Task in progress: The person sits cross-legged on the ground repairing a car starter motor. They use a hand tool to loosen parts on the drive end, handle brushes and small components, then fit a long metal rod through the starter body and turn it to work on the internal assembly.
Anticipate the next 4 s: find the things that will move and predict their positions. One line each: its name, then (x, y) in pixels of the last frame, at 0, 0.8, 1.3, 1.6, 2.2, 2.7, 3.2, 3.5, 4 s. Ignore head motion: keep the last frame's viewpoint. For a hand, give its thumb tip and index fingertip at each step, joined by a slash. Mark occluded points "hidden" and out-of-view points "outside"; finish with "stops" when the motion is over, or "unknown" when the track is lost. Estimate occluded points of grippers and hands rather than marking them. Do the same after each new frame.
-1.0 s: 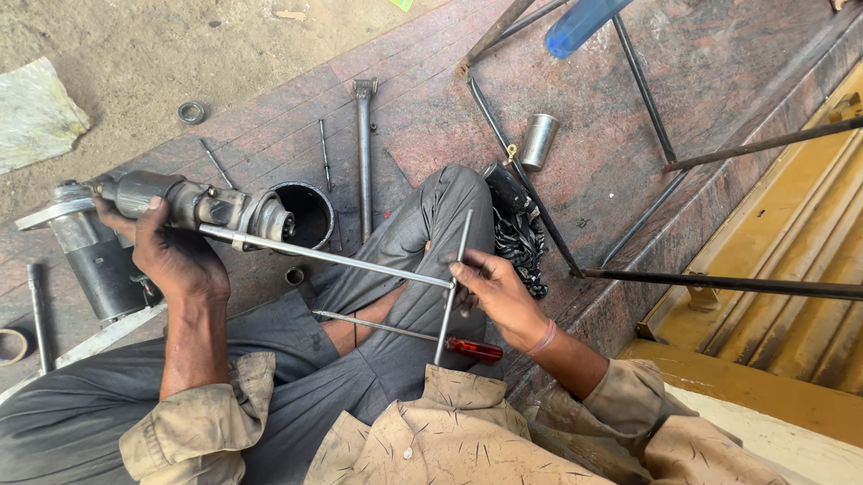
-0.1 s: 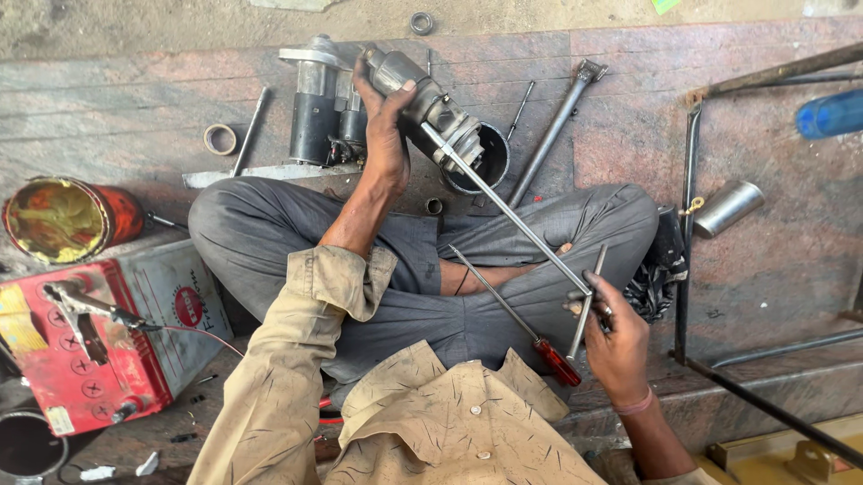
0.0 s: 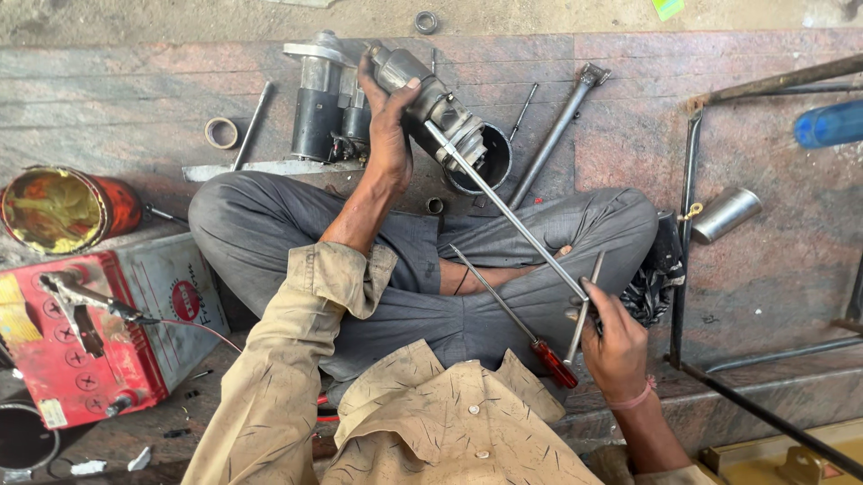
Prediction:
grey metal starter motor drive housing: (425, 101) (430, 103) (432, 104) (433, 102) (437, 99) (440, 100) (441, 102) (447, 104) (422, 101)
long steel T-handle socket wrench: (515, 220) (524, 221) (523, 223) (522, 222) (529, 217) (526, 216) (527, 223) (537, 223) (526, 214)
left hand: (414, 89)/(366, 54) (421, 93)/(370, 51) (424, 93)/(371, 49) (424, 94)/(371, 48) (430, 88)/(378, 40) (431, 91)/(380, 50) (438, 94)/(385, 47) (447, 92)/(395, 41) (421, 72)/(371, 51)
right hand: (578, 310)/(587, 280) (612, 292)/(606, 278) (608, 290)/(615, 274) (604, 291)/(610, 271) (610, 283)/(598, 281) (578, 310)/(594, 280) (612, 291)/(587, 297) (624, 288)/(607, 299) (560, 289)/(599, 269)

